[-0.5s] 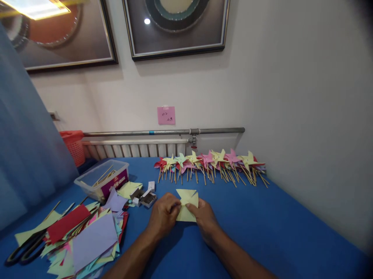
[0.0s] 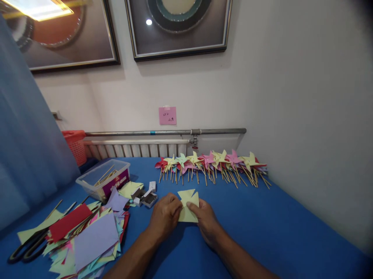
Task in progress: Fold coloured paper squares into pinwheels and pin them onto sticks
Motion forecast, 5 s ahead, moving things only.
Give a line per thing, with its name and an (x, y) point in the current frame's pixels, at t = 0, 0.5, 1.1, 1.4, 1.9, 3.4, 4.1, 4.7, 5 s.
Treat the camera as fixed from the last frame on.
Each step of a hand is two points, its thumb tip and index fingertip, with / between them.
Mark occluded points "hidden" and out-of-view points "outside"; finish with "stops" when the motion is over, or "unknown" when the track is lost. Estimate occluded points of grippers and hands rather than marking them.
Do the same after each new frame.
right hand: (185, 201)/(183, 198) (186, 202)/(185, 197) (182, 205)/(180, 199) (182, 204)/(180, 201) (182, 205)/(180, 201) (191, 199)/(189, 197) (189, 202)/(186, 196) (190, 204)/(188, 207) (187, 204)/(183, 202)

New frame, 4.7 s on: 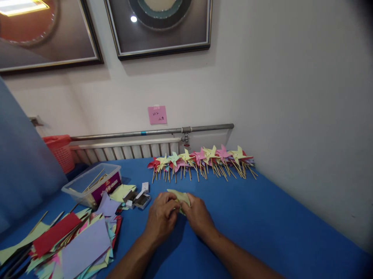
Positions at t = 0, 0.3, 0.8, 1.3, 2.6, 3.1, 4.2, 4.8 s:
left hand: (175, 206)/(180, 210) (174, 205)/(178, 211) (170, 207)/(175, 210) (170, 207)/(172, 210) (172, 211)/(179, 212) (176, 208)/(178, 211) (168, 211)/(176, 209) (167, 217)/(178, 211)
right hand: (182, 202)/(180, 205) (179, 202)/(175, 200) (176, 206)/(171, 204) (177, 207)/(171, 207) (177, 203)/(174, 202) (176, 203)/(173, 201) (179, 200)/(176, 195) unknown

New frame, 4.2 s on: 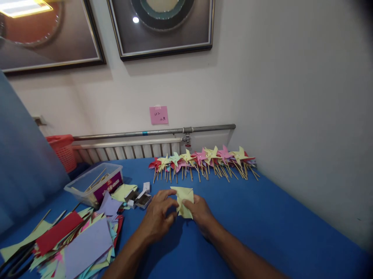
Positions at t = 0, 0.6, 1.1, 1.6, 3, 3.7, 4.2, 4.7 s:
pale yellow paper pinwheel: (184, 201) (183, 202) (183, 203) (183, 203) (181, 202) (180, 213) (180, 211) (181, 209)
left hand: (170, 211)/(178, 208) (169, 217)/(180, 211) (172, 216)/(180, 212) (176, 208)/(177, 213) (172, 203)/(174, 205) (172, 204)/(178, 206) (171, 207)/(179, 207) (171, 207)/(180, 204)

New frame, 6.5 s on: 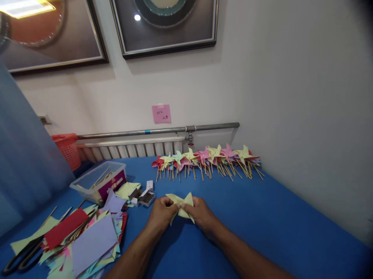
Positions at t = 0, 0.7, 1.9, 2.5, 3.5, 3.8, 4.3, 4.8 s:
right hand: (180, 205)/(179, 206) (180, 202)/(180, 204) (178, 201)/(180, 199) (178, 201)/(181, 195) (178, 202)/(180, 202) (178, 201)/(179, 202) (179, 201)/(177, 198) (177, 201)/(181, 205)

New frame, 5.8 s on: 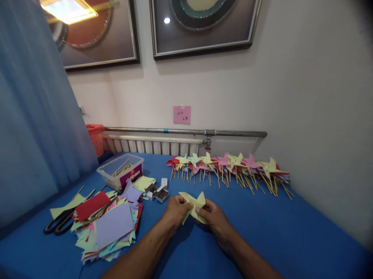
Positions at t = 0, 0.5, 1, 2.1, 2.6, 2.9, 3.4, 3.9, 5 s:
right hand: (194, 206)/(194, 204) (196, 201)/(198, 208) (198, 198)/(198, 208) (193, 206)/(194, 206) (195, 209)/(193, 206) (193, 205)/(194, 206) stops

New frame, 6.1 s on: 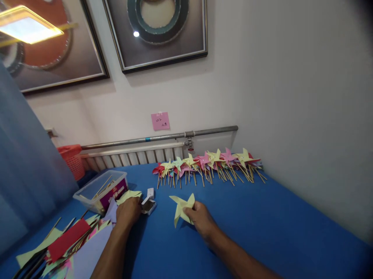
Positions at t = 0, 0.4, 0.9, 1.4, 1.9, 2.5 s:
small metal pin: hidden hidden hidden (172, 208) (180, 209) hidden
left hand: (138, 206)/(141, 208) (139, 205)/(141, 208) (137, 196)/(139, 199) (173, 207)/(171, 211) (178, 210)/(180, 212) (182, 209)/(183, 211)
right hand: (183, 208)/(181, 209) (182, 208)/(182, 209) (183, 207)/(181, 208) (184, 206)/(183, 207) (185, 206)/(183, 204) (180, 206)/(180, 200)

